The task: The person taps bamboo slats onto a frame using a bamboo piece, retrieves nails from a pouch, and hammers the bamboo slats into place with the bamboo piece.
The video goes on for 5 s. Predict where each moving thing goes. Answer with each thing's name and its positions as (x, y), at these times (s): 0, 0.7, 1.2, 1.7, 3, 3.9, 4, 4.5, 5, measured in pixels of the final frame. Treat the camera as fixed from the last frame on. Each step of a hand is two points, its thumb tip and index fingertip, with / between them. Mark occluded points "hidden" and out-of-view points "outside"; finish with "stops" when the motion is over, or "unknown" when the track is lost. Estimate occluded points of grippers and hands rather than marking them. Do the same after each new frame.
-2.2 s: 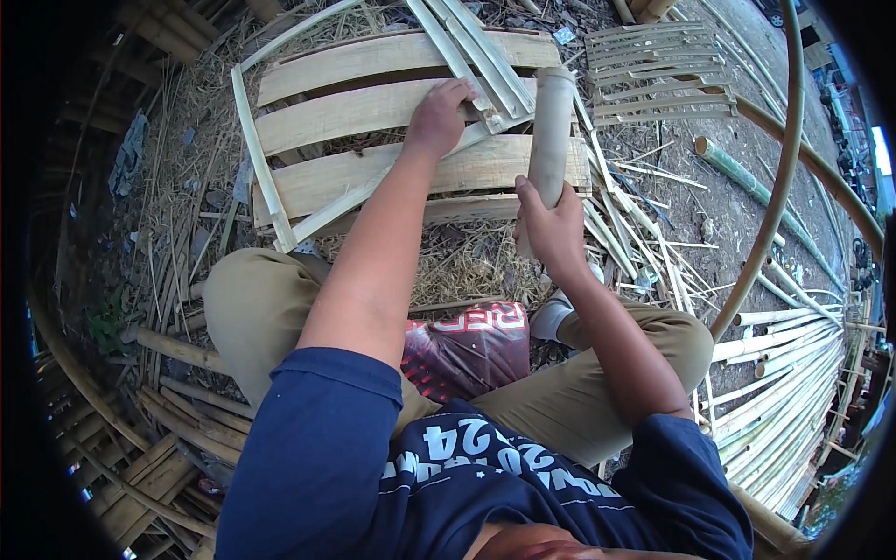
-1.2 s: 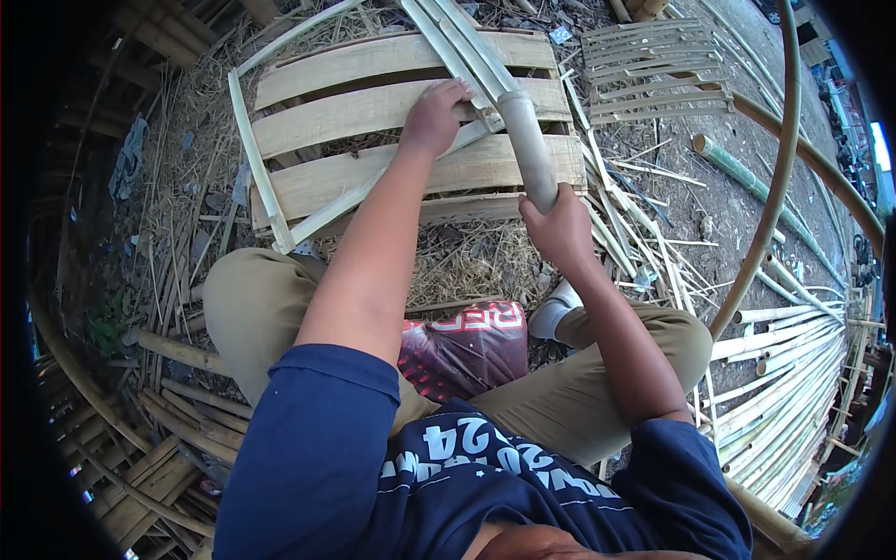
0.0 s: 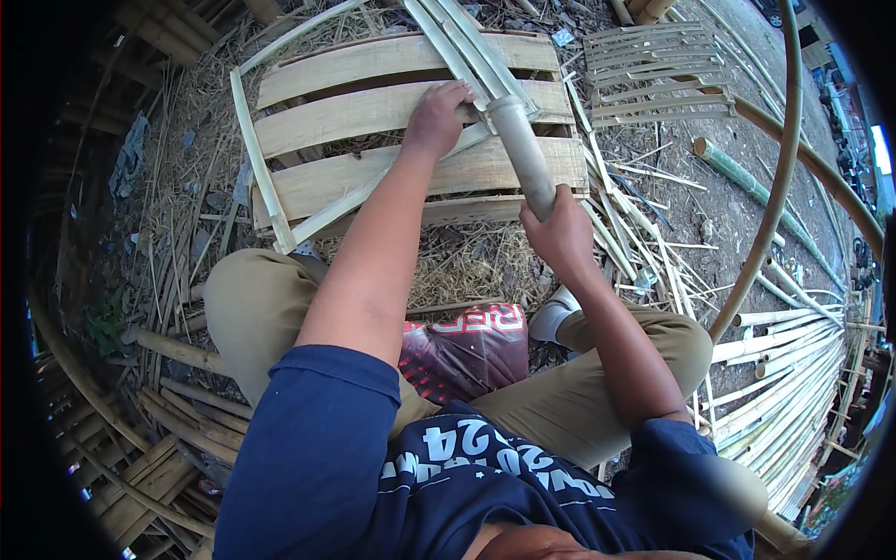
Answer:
short thick bamboo tube: (525, 162) (545, 147) (529, 162) (583, 152) (535, 175) (533, 180) (533, 179) (532, 176) (542, 169)
left hand: (446, 110)/(471, 94) (445, 110)/(469, 96) (450, 105)/(470, 95) (448, 107)/(469, 91) (472, 99)/(468, 89) (471, 96)/(469, 89) (471, 97)/(469, 90) (473, 98)/(471, 91) (485, 140)/(471, 97)
right hand: (524, 206)/(552, 204) (539, 189)/(566, 193) (532, 206)/(560, 204) (538, 194)/(560, 199) (519, 210)/(532, 221) (521, 218)/(533, 228) (522, 218)/(534, 226) (523, 215)/(537, 224) (535, 206)/(549, 216)

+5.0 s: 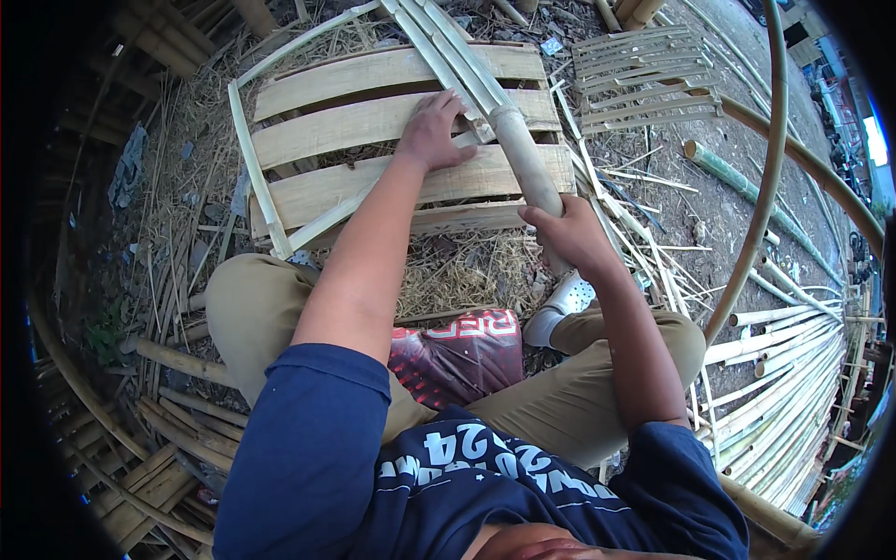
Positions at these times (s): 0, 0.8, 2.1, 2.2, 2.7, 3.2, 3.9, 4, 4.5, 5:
short thick bamboo tube: (532, 175) (518, 166) (526, 164) (525, 166) (535, 172) (520, 166) (522, 164) (522, 158) (516, 162) (533, 146)
left hand: (477, 148)/(463, 106) (448, 119)/(462, 106) (445, 115)/(462, 107) stops
right hand: (526, 211)/(540, 221) (514, 214)/(543, 213) (526, 205)/(553, 173) (530, 209)/(554, 172) (539, 209)/(566, 178) (521, 210)/(543, 178) (523, 199)/(547, 187) (525, 200)/(546, 190) (513, 206)/(539, 186) (527, 192)/(552, 184)

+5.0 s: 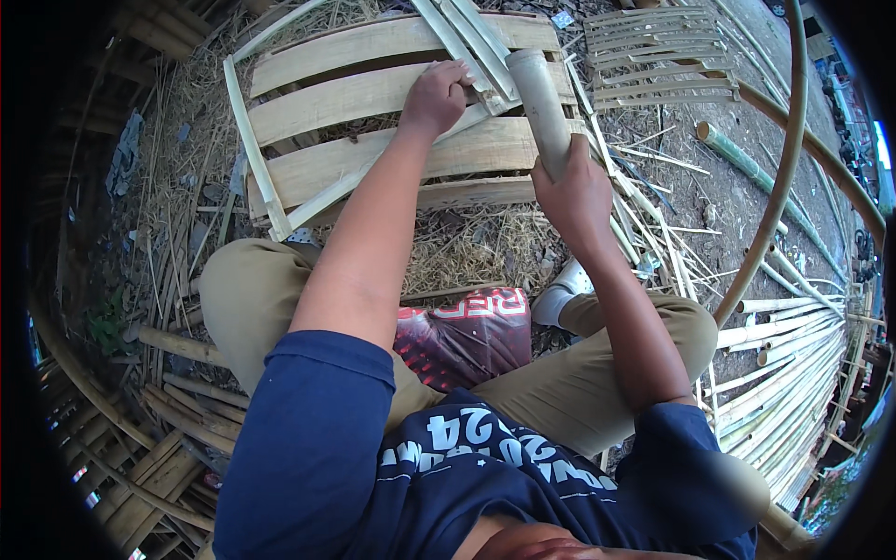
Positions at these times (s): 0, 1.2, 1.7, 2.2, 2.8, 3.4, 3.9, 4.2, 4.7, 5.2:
short thick bamboo tube: (546, 119) (531, 138) (549, 127) (532, 147) (535, 144) (533, 136) (525, 139) (528, 137) (535, 120) (539, 122)
right hand: (539, 168)/(565, 160) (534, 177)/(562, 167) (544, 175)/(573, 167) (531, 196)/(560, 182) (534, 191)/(561, 179) (537, 184)/(563, 172) (526, 183)/(555, 167) (525, 180)/(554, 166) (533, 168)/(561, 165) (534, 161)/(567, 155)

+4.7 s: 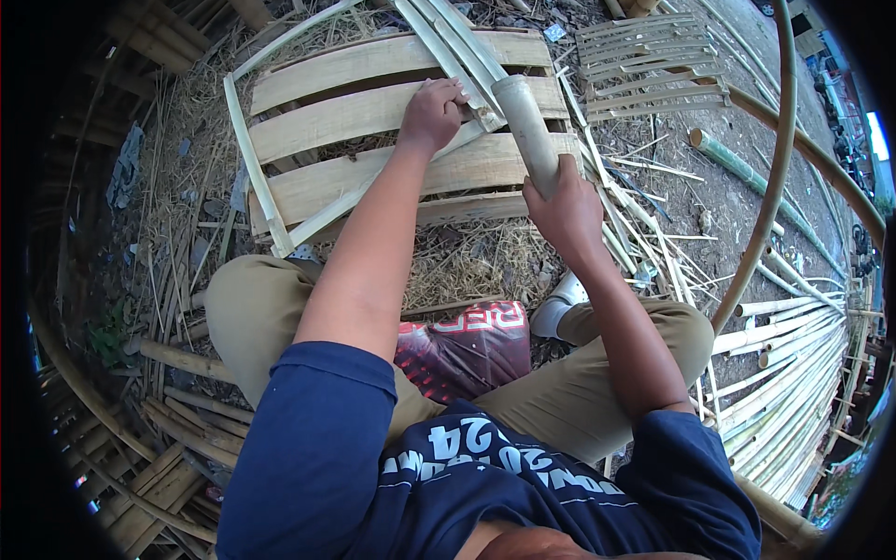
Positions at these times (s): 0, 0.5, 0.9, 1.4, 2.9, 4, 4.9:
short thick bamboo tube: (531, 137) (534, 139) (530, 143) (573, 129) (553, 129) (527, 155) (534, 162)
left hand: (448, 100)/(464, 96) (450, 101)/(464, 96) (450, 99)/(464, 96) (450, 100)/(464, 96) (448, 100)/(465, 97) (476, 112)/(470, 82) (475, 109)/(470, 85)
right hand: (530, 185)/(557, 181) (530, 178)/(562, 171) (533, 187)/(558, 182) (534, 184)/(560, 182) (541, 178)/(569, 172) (525, 198)/(552, 193) (533, 208)/(557, 200)

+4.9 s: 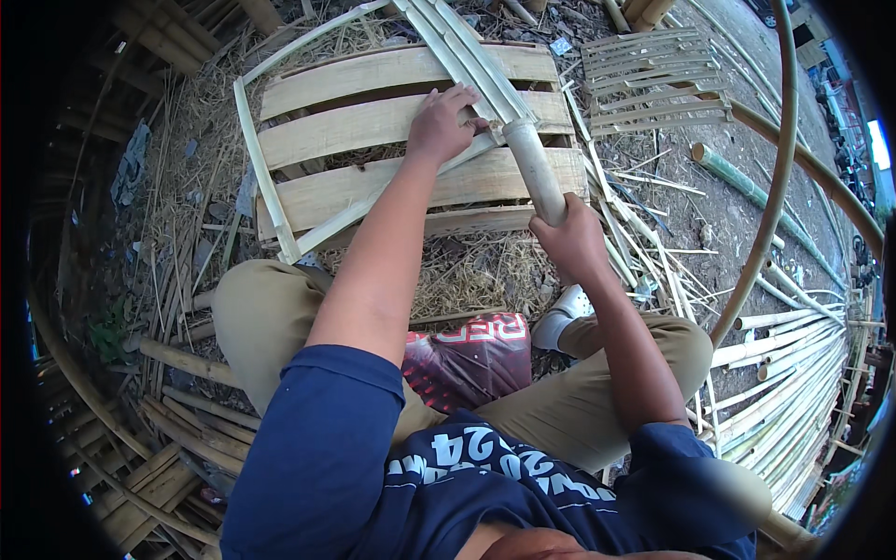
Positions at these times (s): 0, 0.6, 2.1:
short thick bamboo tube: (538, 175) (543, 176) (555, 151)
right hand: (536, 221)/(560, 213) (547, 220)/(568, 207) (546, 193)/(574, 187)

